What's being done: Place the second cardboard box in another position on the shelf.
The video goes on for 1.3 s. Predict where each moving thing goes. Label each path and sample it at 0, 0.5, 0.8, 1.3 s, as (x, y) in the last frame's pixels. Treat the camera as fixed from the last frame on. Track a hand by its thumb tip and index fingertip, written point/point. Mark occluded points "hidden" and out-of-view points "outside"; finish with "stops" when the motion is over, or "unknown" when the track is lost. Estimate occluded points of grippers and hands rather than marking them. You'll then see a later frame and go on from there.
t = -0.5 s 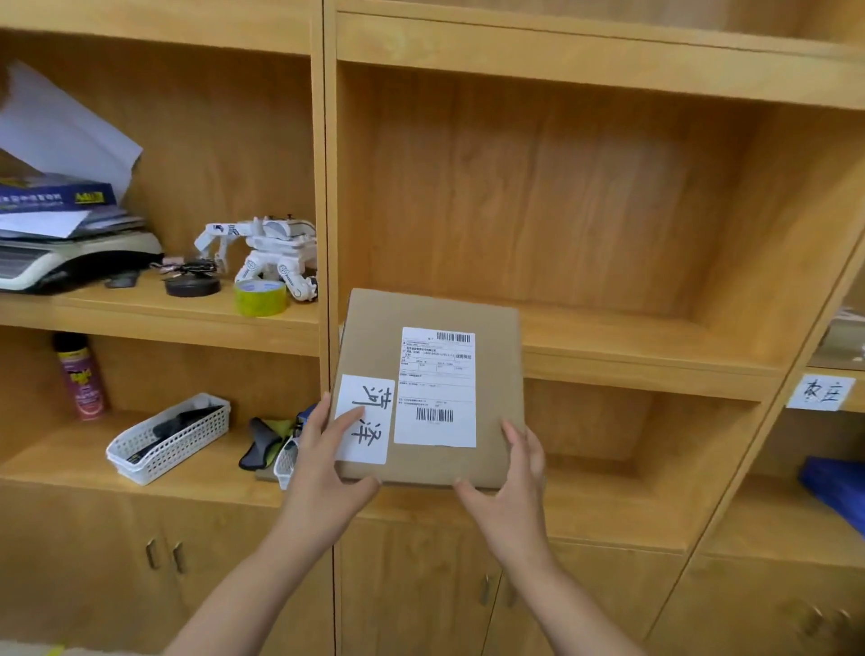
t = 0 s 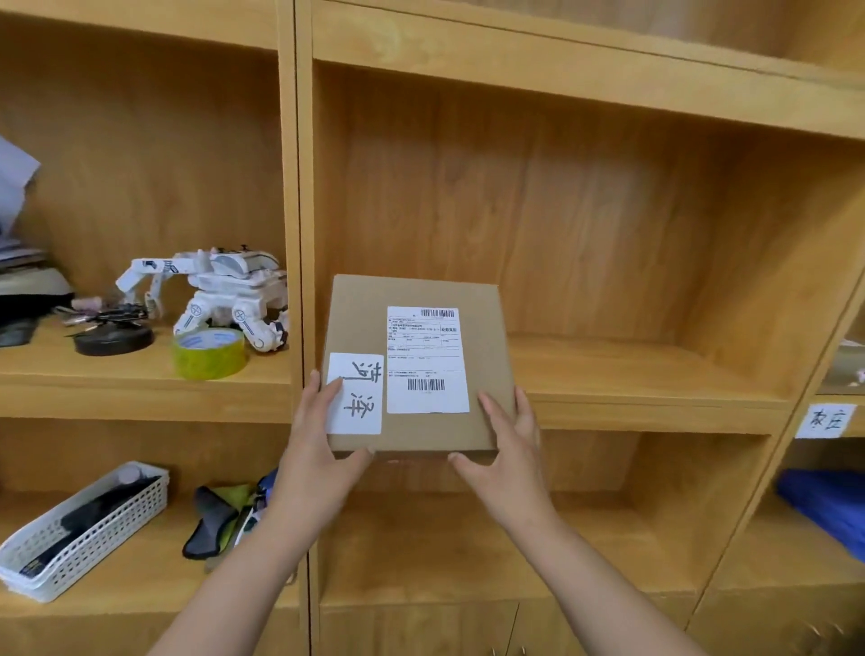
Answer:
brown cardboard box with white labels: (415, 365) (398, 335) (399, 336) (397, 323)
left hand: (371, 445)/(340, 375) (351, 384)/(363, 353) (355, 355)/(364, 339) (343, 351)/(359, 327)
right hand: (449, 456)/(479, 389) (431, 399)/(449, 356) (436, 370)/(449, 337) (432, 346)/(441, 318)

